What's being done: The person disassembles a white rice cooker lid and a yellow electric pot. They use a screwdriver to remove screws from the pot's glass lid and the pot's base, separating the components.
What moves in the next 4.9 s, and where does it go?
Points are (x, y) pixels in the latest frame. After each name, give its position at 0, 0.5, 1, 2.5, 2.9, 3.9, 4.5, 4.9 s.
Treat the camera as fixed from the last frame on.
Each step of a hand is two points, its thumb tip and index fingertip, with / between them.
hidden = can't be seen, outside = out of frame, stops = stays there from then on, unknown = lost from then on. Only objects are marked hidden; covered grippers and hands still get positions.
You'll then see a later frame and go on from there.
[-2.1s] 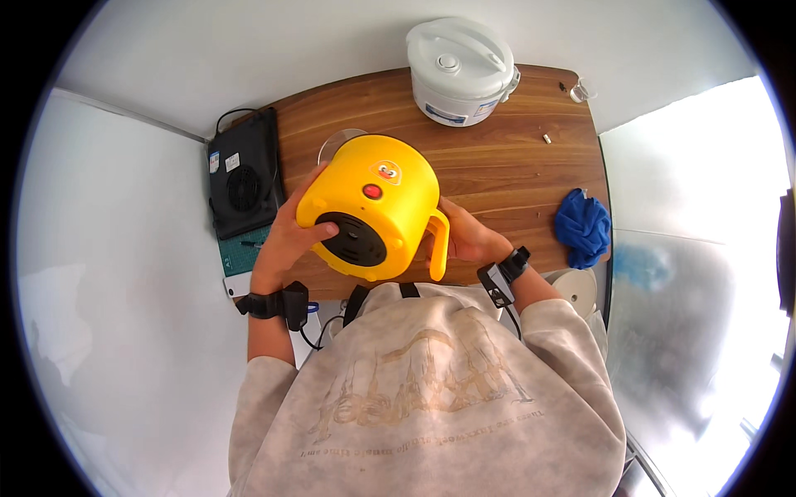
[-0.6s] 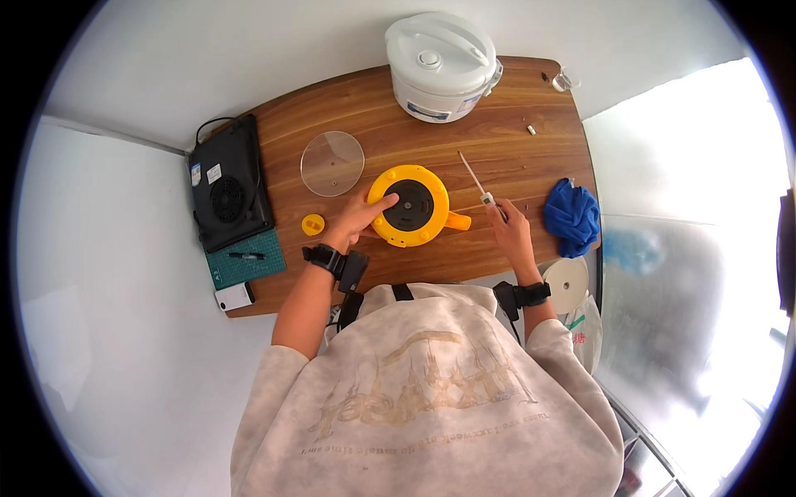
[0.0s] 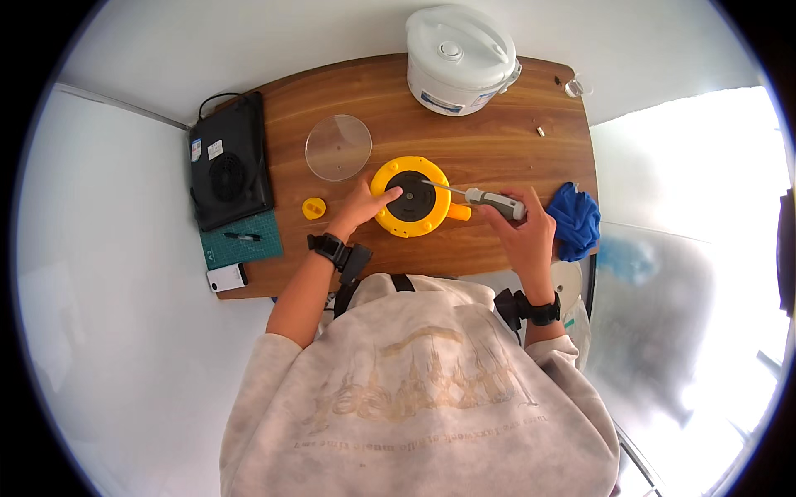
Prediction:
screwdriver with grey and white handle: (479, 196) (455, 191) (453, 192) (430, 183) (429, 178) (436, 188) stops
left hand: (397, 191)/(376, 170) (394, 200)/(409, 186) (395, 200)/(412, 193) stops
right hand: (481, 207)/(502, 196) (448, 192)/(469, 185) (445, 191)/(470, 186) (415, 180)/(437, 173) (416, 174)/(437, 168) (428, 181)/(449, 174) (420, 178)/(440, 171) (427, 175)/(446, 170)

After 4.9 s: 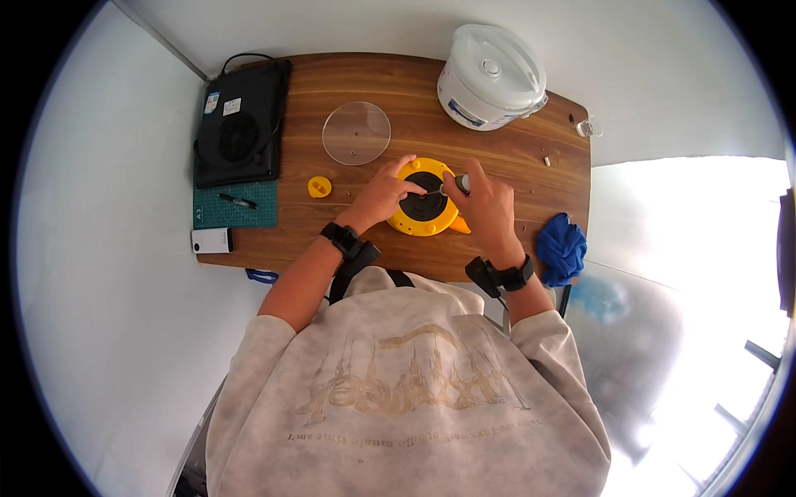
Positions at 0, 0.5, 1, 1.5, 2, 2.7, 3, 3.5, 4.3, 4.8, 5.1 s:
screwdriver with grey and white handle: (451, 186) (452, 188) (452, 189) (450, 192) (446, 195) (444, 196) (443, 189) (449, 197) (443, 193) (447, 196) (432, 198)
right hand: (445, 177)/(463, 176) (447, 177)/(467, 178) (447, 177)/(467, 178) (434, 189)/(461, 187) (438, 195)/(457, 185) (442, 201)/(453, 188) (440, 184)/(460, 177) (448, 190)/(460, 187) (442, 197)/(459, 183) (455, 207)/(460, 188) (424, 203)/(439, 189)

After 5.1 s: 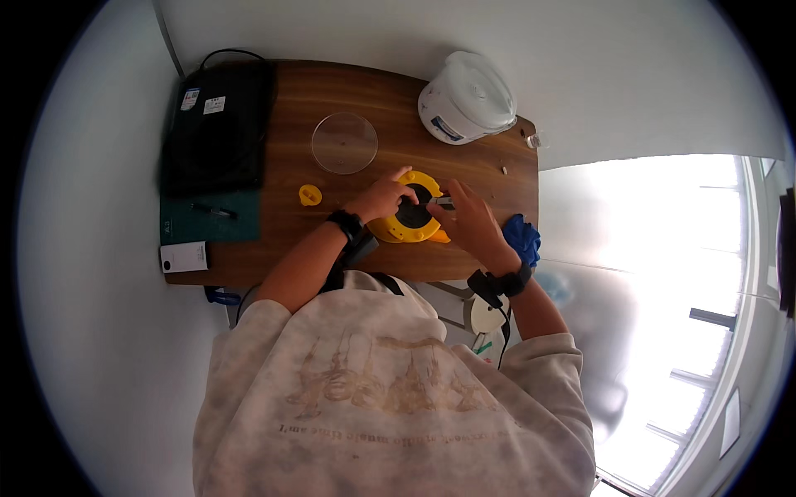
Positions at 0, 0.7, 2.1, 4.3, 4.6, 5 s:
right hand: (432, 207)/(445, 195) (440, 211)/(440, 195) (460, 202)/(458, 188) (430, 210)/(437, 193) (438, 207)/(448, 193) (438, 209)/(446, 190)

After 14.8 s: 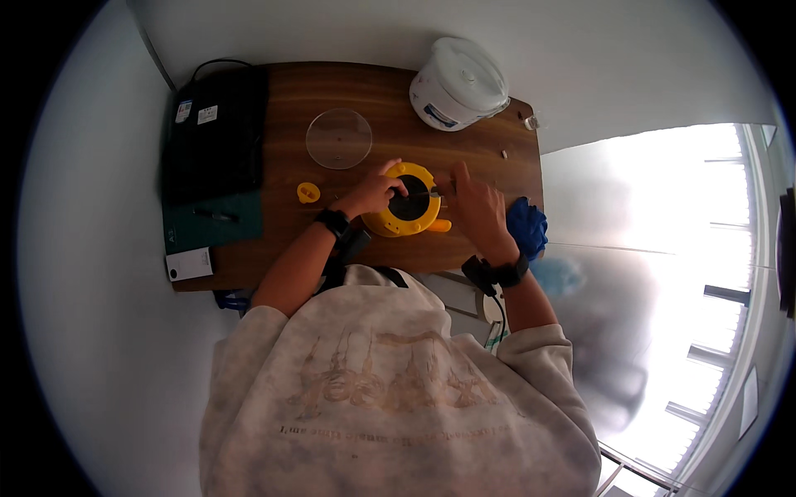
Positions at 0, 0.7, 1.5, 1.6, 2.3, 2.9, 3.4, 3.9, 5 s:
screwdriver with grey and white handle: (437, 190) (436, 194) (437, 190) (438, 190) (447, 202) (465, 230) (459, 207) (455, 204) (452, 199)
right hand: (443, 190)/(455, 177) (439, 189)/(453, 181) (438, 194)/(446, 177) (439, 195)/(444, 176) (448, 210)/(459, 191) (470, 235)/(481, 223) (463, 214)/(473, 199) (460, 209)/(466, 193) (460, 202)/(466, 189)

